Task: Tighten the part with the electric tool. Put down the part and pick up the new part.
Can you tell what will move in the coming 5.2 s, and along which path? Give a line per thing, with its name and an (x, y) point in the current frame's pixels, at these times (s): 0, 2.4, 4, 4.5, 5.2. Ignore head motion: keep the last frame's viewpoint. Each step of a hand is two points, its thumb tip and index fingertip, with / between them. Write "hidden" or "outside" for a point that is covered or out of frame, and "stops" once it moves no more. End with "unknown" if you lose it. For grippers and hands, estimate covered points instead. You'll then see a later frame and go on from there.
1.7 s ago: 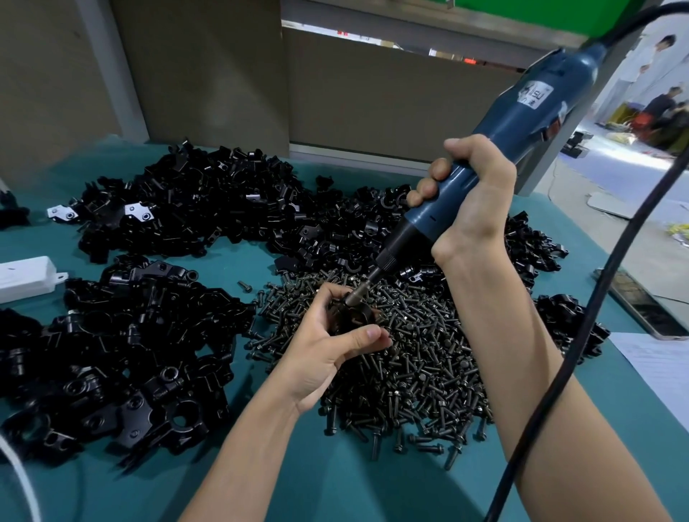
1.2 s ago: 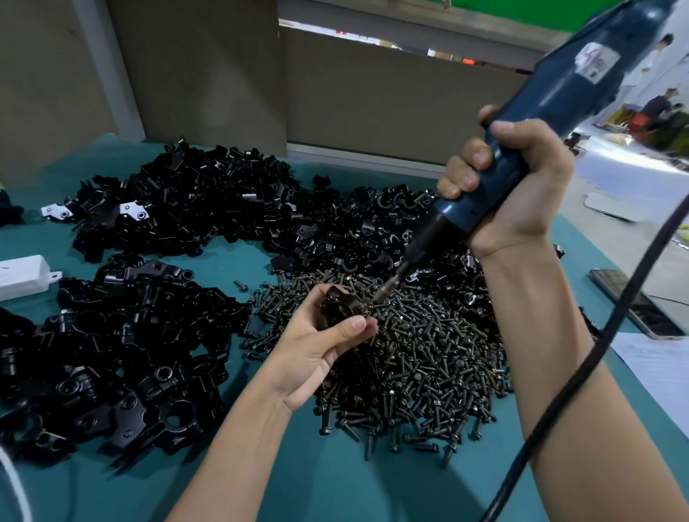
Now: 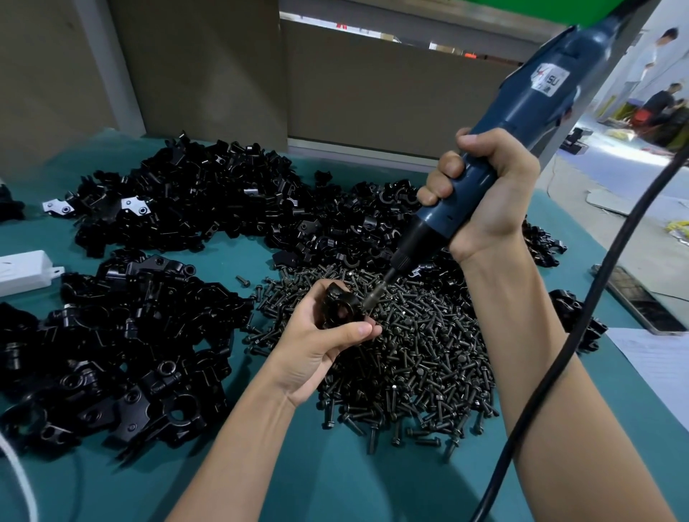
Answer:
blue electric screwdriver: (508, 135) hidden (568, 385) stops

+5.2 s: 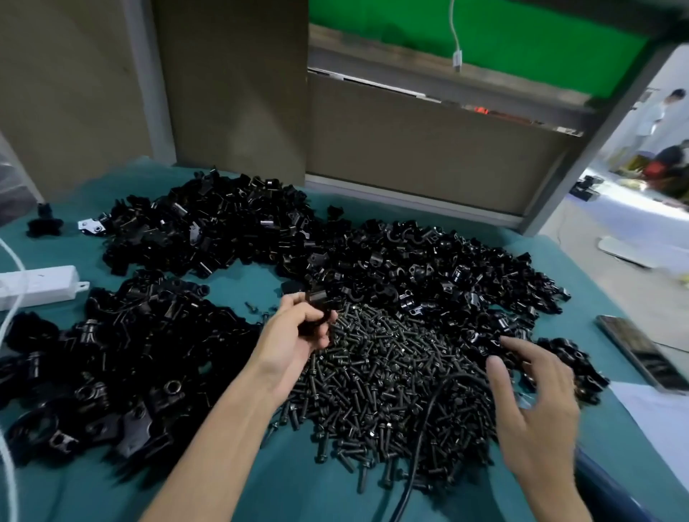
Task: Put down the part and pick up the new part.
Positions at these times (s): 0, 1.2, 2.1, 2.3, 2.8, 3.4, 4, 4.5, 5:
black clamp bracket: (315, 310) (361, 323) (354, 320) stops
left hand: (316, 314)/(322, 301) (361, 328)/(366, 299) (355, 325)/(362, 299) stops
right hand: (494, 357)/(497, 338) (427, 281)/(443, 268) (470, 302)/(459, 289) (473, 302)/(471, 294) (533, 323)/(520, 307) (497, 296)/(508, 309) (444, 294)/(451, 286) (477, 286)/(464, 276) (540, 338)/(532, 343)

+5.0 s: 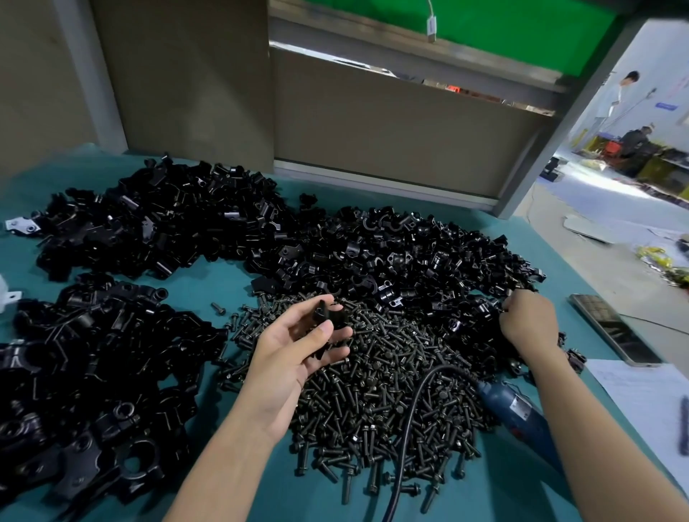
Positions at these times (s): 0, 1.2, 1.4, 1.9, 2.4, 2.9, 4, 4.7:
black clamp bracket: (328, 321) (318, 323) (325, 319) (314, 317) (303, 315) (310, 318) (315, 320) (306, 316)
small black clamp cap: hidden (338, 298) (334, 301) (320, 299) (308, 302) (316, 303) (320, 304) (310, 303)
left hand: (329, 327)/(335, 297) (323, 319)/(325, 296) (330, 320)/(326, 295) (311, 305)/(318, 294) (294, 305)/(298, 297) (304, 306)/(310, 301) (308, 310)/(316, 298) (296, 305)/(304, 296)
right hand: (521, 322)/(514, 328) (343, 308)/(347, 279) (336, 314)/(342, 288) (373, 298)/(371, 272) (383, 322)/(385, 317) (380, 294)/(375, 293) (363, 298)/(359, 271) (352, 296)/(345, 290)

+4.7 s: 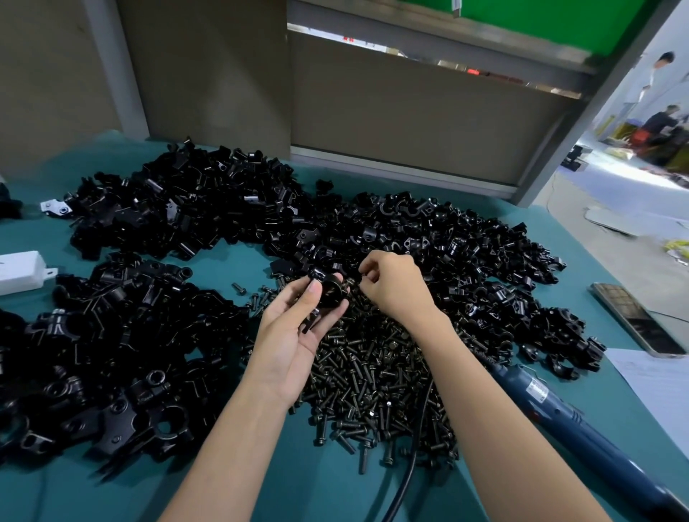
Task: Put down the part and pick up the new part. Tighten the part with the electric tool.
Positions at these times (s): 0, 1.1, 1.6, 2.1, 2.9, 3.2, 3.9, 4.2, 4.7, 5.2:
blue electric screwdriver: (592, 447) (592, 447) (562, 419) (628, 237) (490, 169) (487, 164) (479, 160) (481, 157) (481, 165) (477, 168)
black clamp bracket: (325, 295) (323, 295) (322, 296) (314, 300) (330, 306) (338, 311) (344, 318) stops
small black clamp cap: (329, 283) (330, 284) (330, 288) (321, 290) (337, 296) (344, 301) (350, 308) stops
left hand: (316, 284)/(323, 276) (316, 284)/(323, 273) (315, 283)/(321, 280) (344, 303)/(325, 274) (357, 317)/(347, 283) (366, 327)/(355, 287) (384, 329)/(362, 293) (382, 323)/(363, 290) (384, 325)/(365, 296) (374, 328)/(359, 301)
right hand: (369, 279)/(362, 273) (423, 297)/(430, 256) (530, 457)/(548, 406) (563, 233)/(583, 203) (448, 152)/(465, 157) (448, 147)/(466, 156) (439, 151)/(457, 155) (440, 149)/(458, 152) (439, 153)/(456, 159) (436, 157)/(454, 163)

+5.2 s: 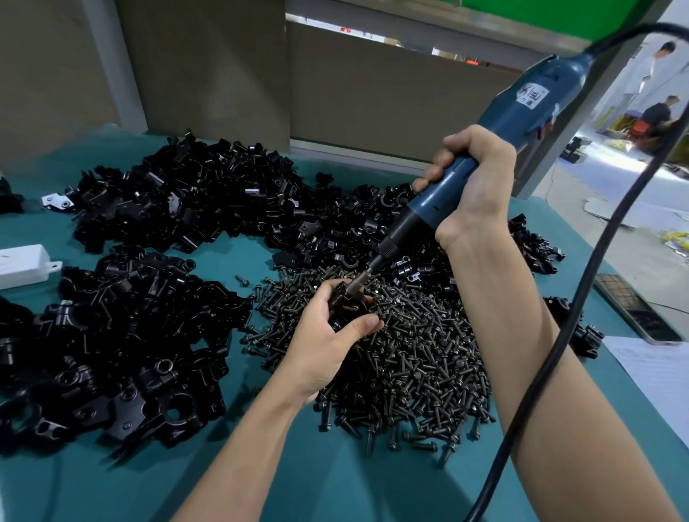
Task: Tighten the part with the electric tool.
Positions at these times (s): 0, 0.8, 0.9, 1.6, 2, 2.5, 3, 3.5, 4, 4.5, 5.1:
blue electric screwdriver: (479, 154) (474, 153) (477, 155) (482, 141) (520, 125) (519, 137) (514, 142) (517, 139) (508, 135) (516, 127) (513, 130)
black clamp bracket: (348, 310) (345, 307) (346, 308) (354, 308) (342, 298) stops
left hand: (376, 317)/(361, 291) (380, 314)/(362, 286) (381, 314)/(364, 285) (394, 320)/(380, 292) (367, 312)/(361, 285) (371, 310)/(362, 285) (386, 313)/(370, 287) (380, 315)/(369, 284) (376, 311)/(363, 280) (376, 312)/(376, 287) (372, 313)/(367, 286)
right hand: (437, 146)/(455, 151) (433, 147)/(450, 152) (432, 148)/(451, 153) (439, 136)/(450, 130) (481, 123)/(477, 111) (477, 142)/(479, 132) (471, 143)/(481, 141) (470, 143)/(483, 140) (467, 139)/(476, 135) (474, 130)/(474, 119) (466, 136)/(474, 128)

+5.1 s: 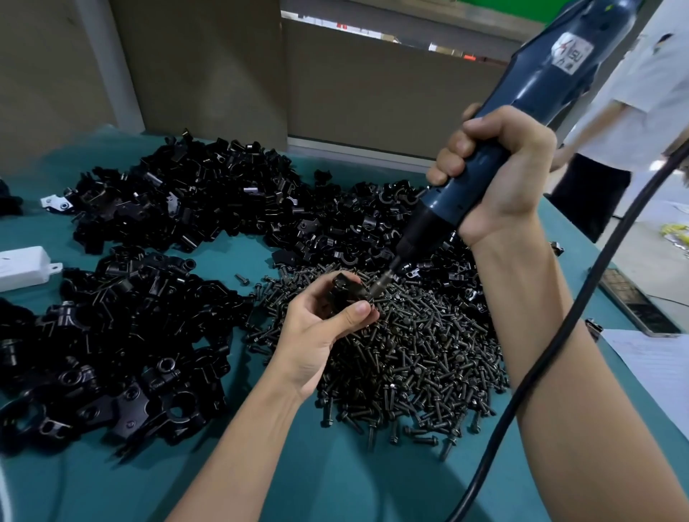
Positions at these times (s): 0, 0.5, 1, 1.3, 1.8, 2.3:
blue electric screwdriver: (508, 125) (511, 137) (512, 140) (508, 144) (508, 145) (501, 143)
right hand: (461, 132)/(469, 124) (462, 142)/(470, 134) (463, 146)/(470, 138) (461, 149)/(468, 140) stops

